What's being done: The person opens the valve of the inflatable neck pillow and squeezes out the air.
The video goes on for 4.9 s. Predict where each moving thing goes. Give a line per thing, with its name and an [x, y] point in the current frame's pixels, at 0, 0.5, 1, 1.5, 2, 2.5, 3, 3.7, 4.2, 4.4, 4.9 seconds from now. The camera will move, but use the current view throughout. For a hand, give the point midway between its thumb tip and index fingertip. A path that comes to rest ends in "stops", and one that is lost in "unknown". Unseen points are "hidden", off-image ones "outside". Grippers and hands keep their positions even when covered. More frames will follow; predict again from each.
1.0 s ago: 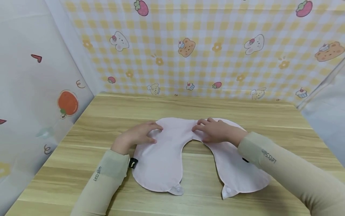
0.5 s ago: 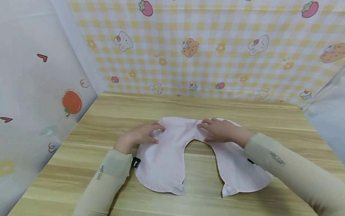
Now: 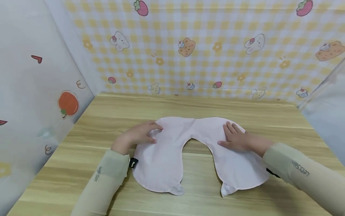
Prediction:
right hand: [219, 134] [207, 133] [201, 132] [198, 133] [203, 136] [189, 133] [182, 132] [173, 133] [168, 134] [165, 134] [163, 132]

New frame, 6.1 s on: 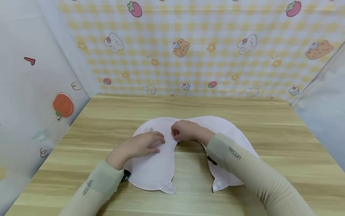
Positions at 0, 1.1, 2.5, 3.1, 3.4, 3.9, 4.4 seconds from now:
left hand: [160, 148] [149, 154] [161, 160] [145, 156] [138, 153] [135, 150] [128, 143]
right hand: [172, 138] [163, 137] [172, 136] [156, 132] [154, 133] [153, 134] [163, 126]

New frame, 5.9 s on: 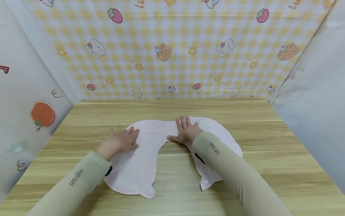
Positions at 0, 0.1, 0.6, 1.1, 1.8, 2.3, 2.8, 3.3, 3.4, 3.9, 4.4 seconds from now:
left hand: [135, 139] [137, 137] [145, 132] [142, 134] [147, 137] unknown
right hand: [171, 128] [171, 127] [176, 127] [187, 130] [190, 130] [202, 129] [220, 132] [214, 143] [215, 145] [231, 144] [197, 143]

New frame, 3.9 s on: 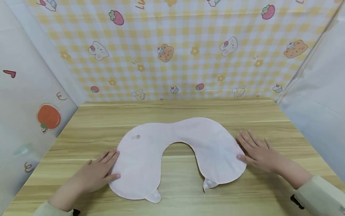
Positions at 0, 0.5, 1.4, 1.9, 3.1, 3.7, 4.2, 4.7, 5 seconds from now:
left hand: [118, 165] [137, 155] [138, 157] [143, 147] [141, 141] [135, 142] [122, 150] [125, 163] [131, 170]
right hand: [235, 146] [199, 145] [201, 143] [182, 148] unknown

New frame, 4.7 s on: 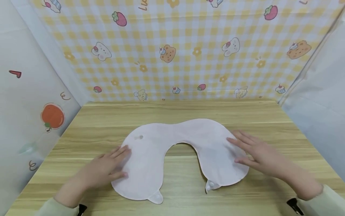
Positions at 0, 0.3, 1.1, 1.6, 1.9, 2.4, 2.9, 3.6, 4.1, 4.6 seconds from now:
pink inflatable neck pillow: [179, 133] [179, 134] [179, 133] [179, 132] [179, 130] [181, 126] [182, 122] [183, 117] [185, 113] [186, 110]
left hand: [127, 163] [133, 170] [135, 169] [136, 168] [137, 165] [140, 160] [143, 153] [145, 144] [148, 139] [149, 135]
right hand: [230, 151] [217, 161] [215, 163] [214, 162] [214, 160] [214, 155] [215, 150] [216, 141] [215, 137] [215, 132]

